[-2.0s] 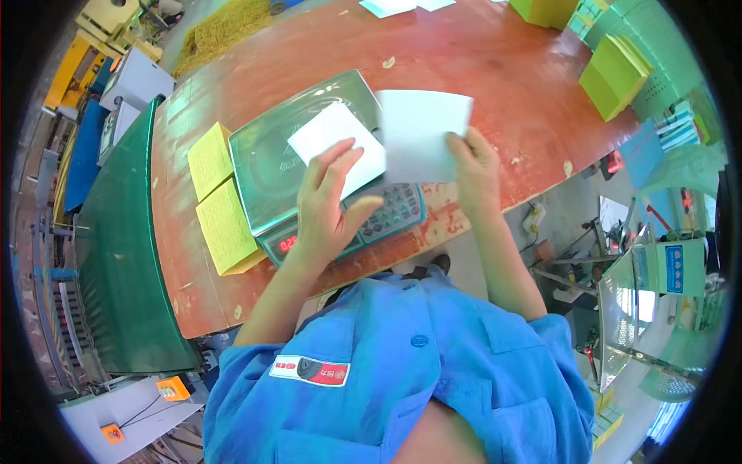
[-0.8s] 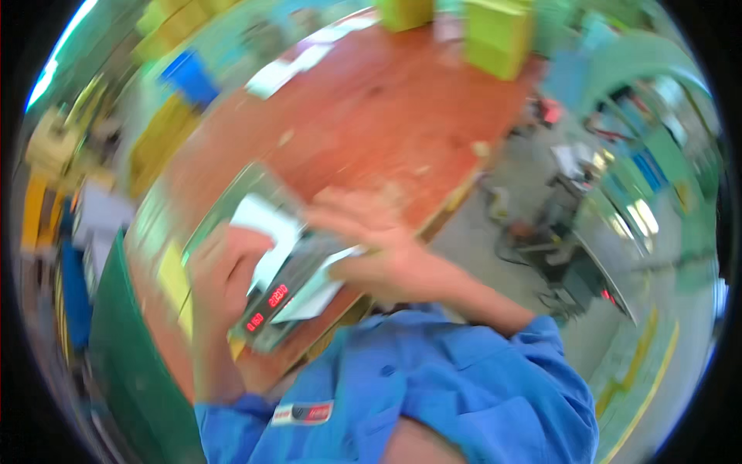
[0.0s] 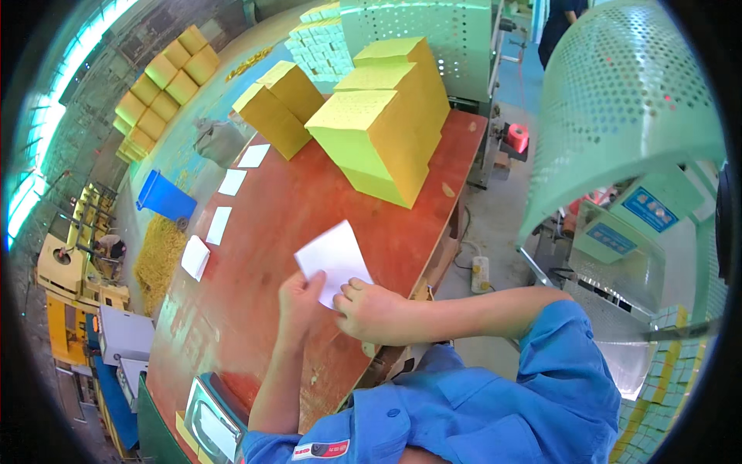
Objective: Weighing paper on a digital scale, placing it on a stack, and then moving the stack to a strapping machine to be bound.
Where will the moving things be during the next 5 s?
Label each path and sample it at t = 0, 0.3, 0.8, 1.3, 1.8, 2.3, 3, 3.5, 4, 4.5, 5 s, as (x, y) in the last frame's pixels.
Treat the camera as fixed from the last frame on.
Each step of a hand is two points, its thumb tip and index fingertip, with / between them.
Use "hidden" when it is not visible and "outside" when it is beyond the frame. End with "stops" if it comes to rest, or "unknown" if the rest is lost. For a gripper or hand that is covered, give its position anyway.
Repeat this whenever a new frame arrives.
white paper sheet: (334, 262) (384, 237) (412, 236) (413, 228) (416, 196) (437, 302) (426, 296) (573, 368) (632, 369) (619, 364) (619, 363)
white paper sheet: (332, 260) (306, 116) (344, 116) (344, 120) (345, 120) (359, 221) (362, 229) (486, 316) (568, 340) (556, 332) hidden
stack of yellow paper: (371, 147) (371, 147) (371, 147) (371, 147) (374, 144) (379, 233) (383, 256) (539, 325) (603, 345) (589, 347) (599, 343)
left hand: (320, 275)/(324, 270) (285, 120)/(284, 114) (326, 121)/(289, 103) (329, 127)/(298, 105) (325, 90)/(307, 87) (355, 196)/(358, 170) (361, 222)/(348, 192) (491, 294)/(504, 283) (582, 333)/(581, 315) (565, 326)/(565, 317) (578, 333)/(578, 324)
right hand: (360, 327)/(356, 317) (408, 237)/(402, 238) (432, 231)/(431, 237) (434, 224)/(431, 229) (435, 187)/(435, 188) (455, 287)/(438, 278) (437, 295)/(427, 287) (590, 367)/(587, 354) (642, 364)/(635, 356) (623, 359)/(622, 347) (627, 357)/(624, 349)

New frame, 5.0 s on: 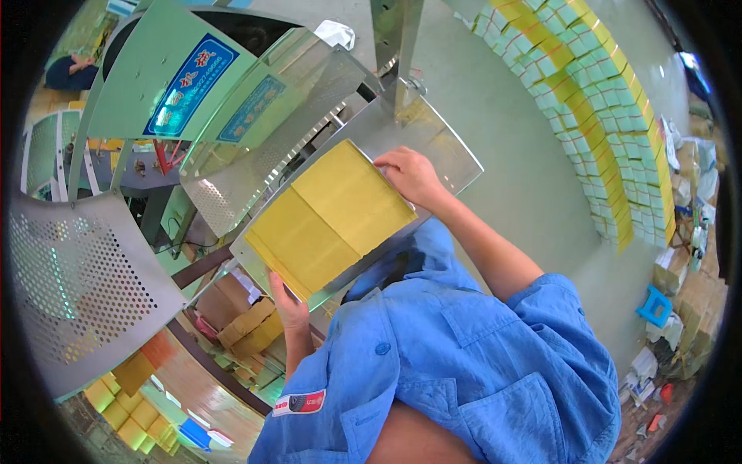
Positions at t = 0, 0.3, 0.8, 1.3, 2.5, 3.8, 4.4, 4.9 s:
white paper sheet: (392, 183) (381, 177) hidden hidden hidden hidden (385, 135) (372, 126)
stack of yellow paper: (329, 218) (326, 222) (325, 223) (336, 218) (349, 150) (335, 153) (332, 192) (329, 191)
left hand: (277, 274)/(278, 254) (274, 278)/(278, 263) (263, 267)/(278, 249) (270, 254)/(286, 238) (319, 209)/(311, 192) (297, 222)/(295, 202) (269, 235)/(288, 225) (264, 237)/(281, 226)
right hand: (391, 166)/(378, 164) (383, 167)/(375, 168) (379, 179)/(371, 166) (388, 160)/(380, 165) (445, 106)/(433, 98) (402, 147)/(394, 112) (389, 131)/(387, 141) (397, 144)/(389, 140)

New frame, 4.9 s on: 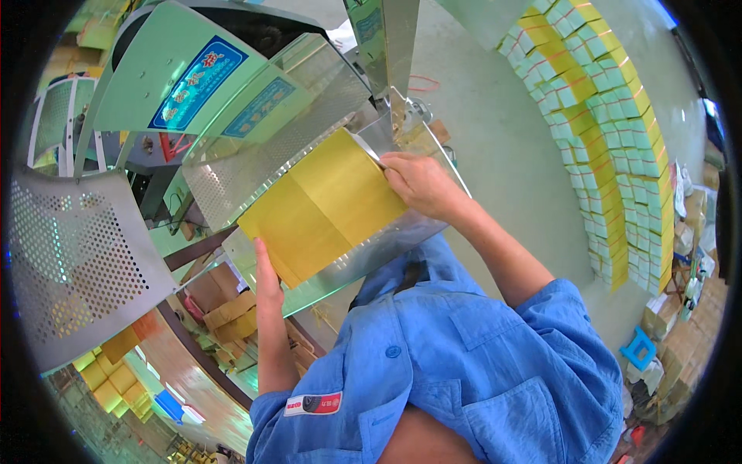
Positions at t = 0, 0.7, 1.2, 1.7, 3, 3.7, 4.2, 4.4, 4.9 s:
stack of yellow paper: (321, 206) (326, 205) (327, 208) (303, 171) (308, 153) (314, 223) stops
left hand: (254, 241)/(273, 230) (263, 245)/(278, 230) (260, 248)/(277, 229) (254, 202)/(262, 180) (264, 182)/(276, 170) (259, 250)/(278, 236) (261, 252)/(279, 238) (263, 254)/(269, 251) (269, 271)/(289, 252)
right hand: (390, 173)/(385, 166) (390, 160)/(383, 153) (389, 167)/(379, 160) (359, 121)/(339, 107) (357, 114)/(369, 100) (366, 184)/(356, 179) (381, 205)/(380, 199) (381, 204)/(377, 196) (385, 200)/(378, 195)

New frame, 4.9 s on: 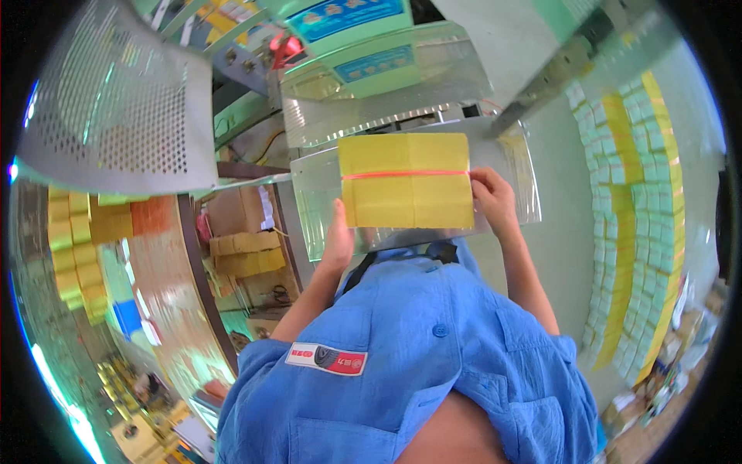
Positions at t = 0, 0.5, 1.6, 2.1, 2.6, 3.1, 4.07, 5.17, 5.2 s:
stack of yellow paper: (406, 181) (422, 170) (426, 169) (417, 174) (404, 171) (450, 191) (627, 247) (627, 204) (627, 203)
left hand: (337, 203)/(360, 197) (348, 188)/(359, 164) (348, 177)/(361, 165) (344, 176)/(349, 176) (303, 164)/(311, 153) (399, 184)/(404, 168) (619, 222)/(614, 223) (614, 189)/(609, 196) (615, 188)/(609, 195)
right hand: (475, 183)/(469, 177) (487, 176)/(482, 174) (493, 179)/(486, 161) (490, 180)/(482, 164) (479, 173)/(479, 156) (523, 199)/(514, 180) (645, 269)/(639, 259) (637, 216)/(636, 217) (637, 218)/(635, 219)

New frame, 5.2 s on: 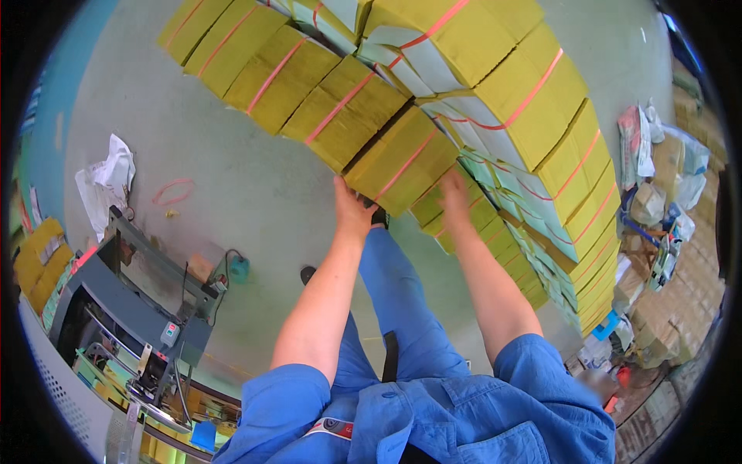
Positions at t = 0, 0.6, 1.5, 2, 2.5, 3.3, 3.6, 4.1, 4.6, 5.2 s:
left hand: (337, 176)/(352, 173) (354, 166)/(343, 165) (361, 174)/(357, 168) (347, 206)/(320, 187) (336, 401)/(340, 400) (347, 419)/(354, 407) (324, 432)/(330, 423) outside outside outside
right hand: (445, 172)/(454, 160) (409, 181)/(414, 176) (403, 188)/(396, 186) (400, 187)/(391, 184) (398, 320)/(392, 308) (260, 348)/(264, 341) (239, 372)/(242, 363) (236, 435)/(237, 430) outside outside

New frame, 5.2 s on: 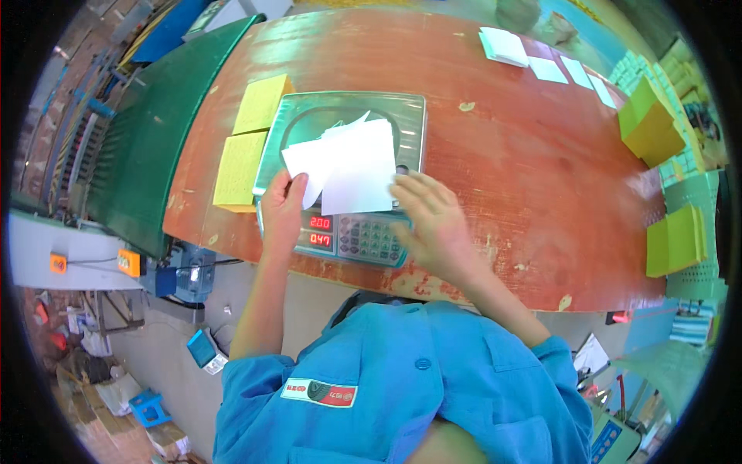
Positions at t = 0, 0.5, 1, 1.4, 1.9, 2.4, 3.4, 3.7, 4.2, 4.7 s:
white paper sheet: (358, 168) (358, 165) (386, 161) (519, 200) (620, 261) (627, 257) (651, 273) (647, 265) (590, 336) (554, 412)
white paper sheet: (305, 166) (340, 128) (370, 134) (474, 158) (648, 235) (693, 227) (685, 219) (683, 218) (656, 297) (622, 365)
stack of yellow paper: (672, 241) (672, 241) (672, 241) (672, 241) (672, 241) (672, 241) (674, 243) (669, 236) (625, 294) (596, 372)
left hand: (306, 176)/(308, 183) (318, 165)/(307, 169) (361, 229)/(364, 209) (450, 194)/(453, 189) (647, 226)/(651, 208) (694, 212)/(689, 219) (698, 209)/(692, 192) (689, 216)/(684, 198) (662, 286)/(673, 280) (627, 369)/(640, 353)
right hand: (401, 223)/(397, 190) (369, 197)/(377, 175) (405, 178)/(403, 187) (516, 215)/(508, 218) (629, 266)/(630, 262) (630, 259)/(630, 259) (650, 286)/(653, 283) (654, 272)/(654, 269) (590, 334)/(592, 323) (556, 410)/(565, 399)

